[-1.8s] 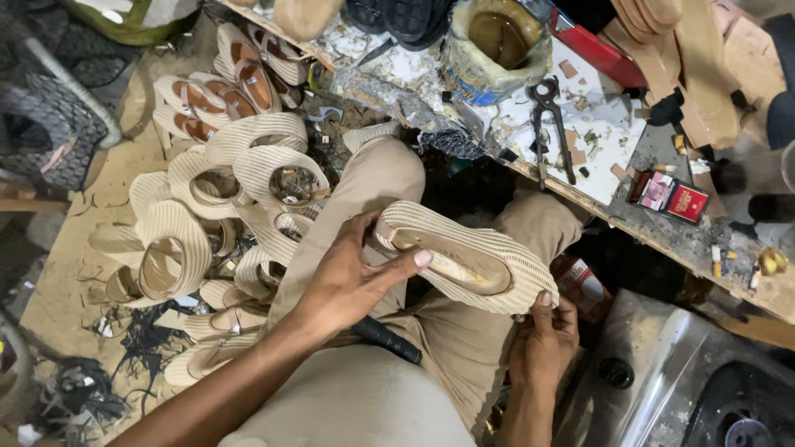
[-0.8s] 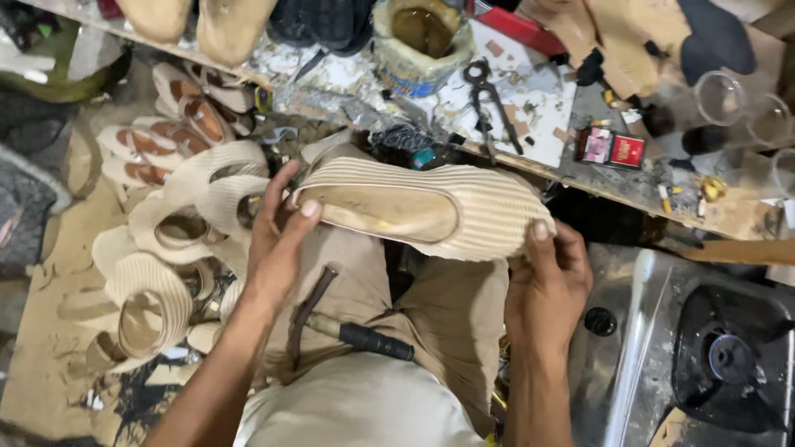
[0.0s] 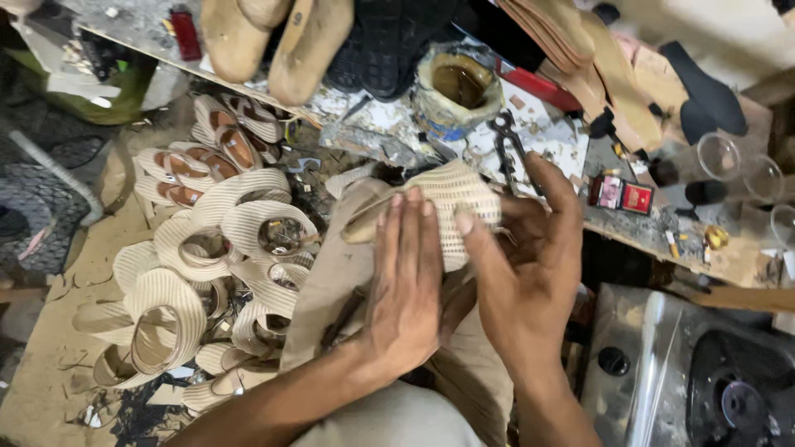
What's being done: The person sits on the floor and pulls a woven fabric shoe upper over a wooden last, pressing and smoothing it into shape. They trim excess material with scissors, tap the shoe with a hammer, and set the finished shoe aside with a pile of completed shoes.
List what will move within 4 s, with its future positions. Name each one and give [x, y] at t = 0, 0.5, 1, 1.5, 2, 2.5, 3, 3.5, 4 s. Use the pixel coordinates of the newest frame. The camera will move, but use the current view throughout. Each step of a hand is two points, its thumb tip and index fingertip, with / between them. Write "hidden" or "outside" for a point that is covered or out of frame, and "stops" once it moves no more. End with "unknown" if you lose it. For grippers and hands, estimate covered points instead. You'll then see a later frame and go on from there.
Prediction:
cream woven shoe upper on wooden last: [435, 214] [376, 190] [374, 181] [378, 177] [373, 166] [386, 178] [385, 168] [337, 187] [400, 281]
hammer with black grip: [348, 320] [348, 320] [348, 320] [348, 320] [353, 347] [462, 205] [480, 215] [372, 348] [372, 348]
left hand: [460, 287]/[425, 206] [383, 214]/[354, 149] [393, 206]/[382, 131] [385, 164]/[377, 106] [357, 122]/[351, 93] [374, 142]/[373, 113] [383, 167]/[365, 103] [278, 180]/[247, 154] [364, 358]/[357, 278]
right hand: [477, 224]/[530, 172] [418, 181]/[428, 115] [410, 183]/[394, 171] [424, 198]/[378, 158] [359, 365]/[359, 334] [447, 216]/[440, 202] [440, 219]/[442, 219] [381, 316]/[395, 268] [404, 277]/[413, 245]

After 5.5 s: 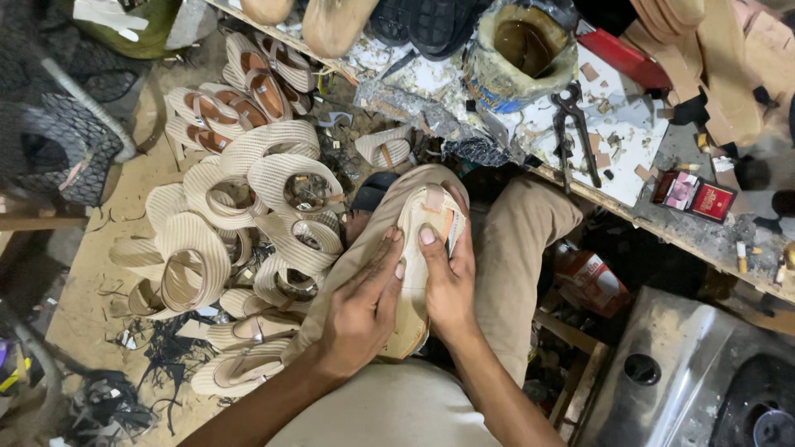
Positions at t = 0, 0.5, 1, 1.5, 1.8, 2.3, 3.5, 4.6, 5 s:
cream woven shoe upper on wooden last: [416, 267] [417, 268] [401, 277] [400, 276] [400, 279] [403, 278] [404, 290] stops
left hand: [396, 273]/[395, 235] [411, 290]/[406, 254] [419, 213]/[427, 173] [428, 224]/[426, 182] [432, 228]/[433, 184] [437, 238]/[432, 187] [438, 262]/[450, 193] stops
right hand: [427, 230]/[447, 189] [417, 234]/[445, 192] [416, 241]/[434, 201] [436, 264]/[441, 252] [438, 274]/[437, 252] [454, 270]/[450, 235] [455, 234]/[449, 220] [445, 240]/[440, 223] [449, 238]/[445, 219]

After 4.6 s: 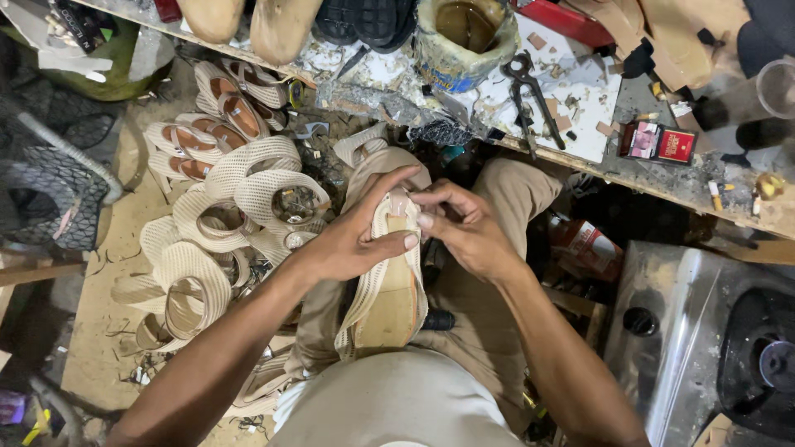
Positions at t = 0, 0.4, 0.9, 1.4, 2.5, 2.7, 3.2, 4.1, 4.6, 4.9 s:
cream woven shoe upper on wooden last: [386, 276] [388, 275] [388, 274] [387, 274] [393, 278] [387, 277] [391, 279] [388, 282] [391, 278] [371, 270]
left hand: [413, 240]/[415, 169] [415, 242]/[419, 170] [418, 244]/[424, 171] [414, 242]/[417, 169] [400, 231]/[417, 178] [388, 199]/[411, 181] [393, 212]/[412, 188] [391, 218]/[408, 182] [386, 221]/[405, 184] [355, 157]/[381, 183]
right hand: [421, 219]/[415, 205] [426, 217]/[420, 200] [421, 217]/[425, 204] [416, 218]/[419, 207] [409, 234]/[416, 197] [396, 238]/[411, 191] [409, 220]/[410, 201] [408, 218]/[407, 202] [418, 221]/[410, 199] [368, 271]/[394, 203]

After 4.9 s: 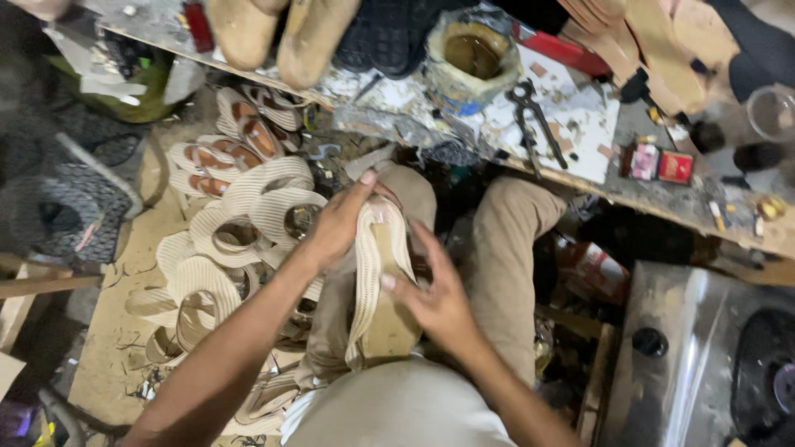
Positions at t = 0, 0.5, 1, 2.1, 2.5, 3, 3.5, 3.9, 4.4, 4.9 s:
cream woven shoe upper on wooden last: [383, 283] [457, 217] [459, 230] [452, 229] [447, 227] [452, 224] [449, 231] [454, 237] [453, 237] [454, 245]
left hand: [369, 176]/[393, 201] [404, 176]/[407, 142] [402, 216]/[412, 188] [407, 224]/[411, 193] [409, 226]/[410, 192] [420, 227]/[410, 192] [402, 216]/[410, 187] [407, 221]/[413, 188] [407, 224]/[410, 190] [424, 231]/[431, 187]
right hand: [380, 284]/[405, 219] [462, 248]/[466, 173] [420, 248]/[427, 193] [425, 231]/[430, 217] [438, 232]/[438, 224] [436, 231]/[450, 185] [432, 226]/[432, 196] [430, 228]/[431, 196] [428, 226]/[430, 196] [432, 227]/[437, 192]

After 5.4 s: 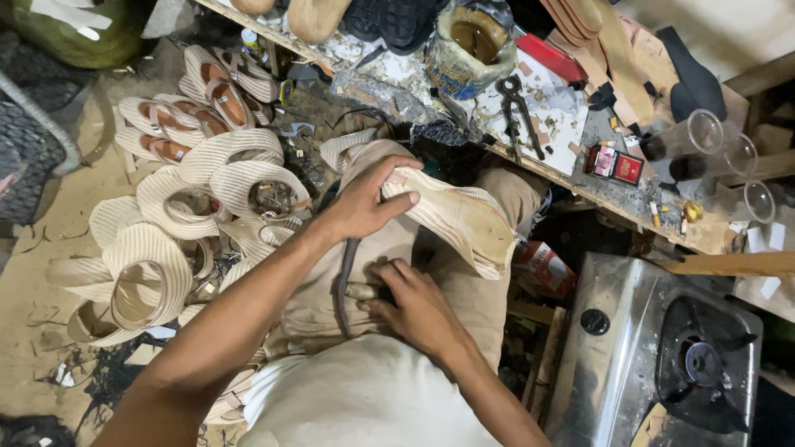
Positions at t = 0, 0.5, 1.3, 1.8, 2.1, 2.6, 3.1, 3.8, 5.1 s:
cream woven shoe upper on wooden last: [453, 219] [443, 208] [440, 208] [422, 207] [425, 216] [420, 225] [447, 226] [437, 208] [450, 211]
hammer with black grip: [373, 293] [449, 250] [520, 200] [452, 261] [551, 200] [508, 141] [503, 198] [480, 184] [508, 198]
left hand: [430, 195]/[433, 154] [425, 216]/[423, 158] [426, 195]/[420, 144] [433, 67]/[450, 122] [447, 80]/[450, 130] [447, 92]/[445, 129] [435, 86]/[452, 129] [434, 199]/[426, 142] [435, 203]/[431, 141]
right hand: [369, 307]/[372, 273] [450, 271]/[444, 240] [498, 201]/[514, 183] [451, 247]/[457, 233] [571, 195]/[558, 177] [522, 149]/[521, 175] [494, 209]/[503, 169] [476, 199]/[467, 181] [489, 212]/[492, 205]

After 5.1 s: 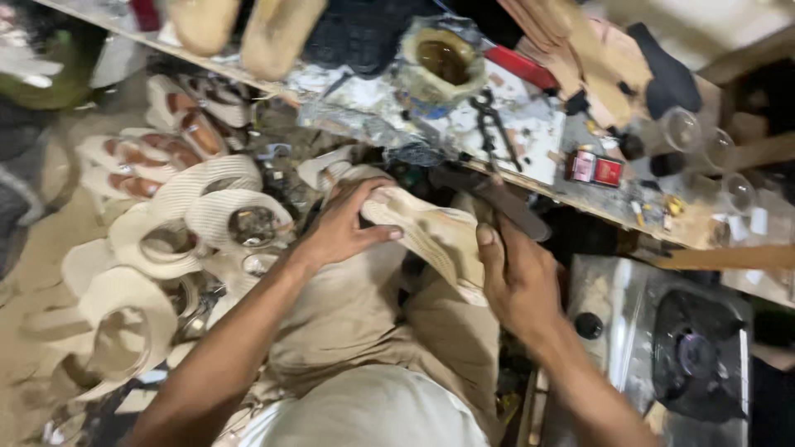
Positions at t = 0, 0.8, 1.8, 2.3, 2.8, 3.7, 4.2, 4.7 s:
cream woven shoe upper on wooden last: [432, 238] [438, 245] [381, 256] [356, 290] [342, 293] [320, 302] [253, 315] [332, 246]
hammer with black grip: [489, 221] [472, 293] [408, 366] hidden hidden hidden hidden hidden
left hand: [415, 231]/[405, 168] [402, 235]/[405, 187] [377, 302]/[389, 269] [306, 252]/[337, 235] [295, 266]/[307, 262] [265, 279]/[273, 266] [170, 326]/[195, 312] [279, 225]/[283, 229]
right hand: [471, 238]/[474, 229] [470, 298]/[476, 266] [428, 279]/[427, 232] [393, 279]/[391, 255] [388, 273]/[391, 269] [349, 294]/[317, 249] [296, 220]/[291, 209] [347, 187]/[331, 152]

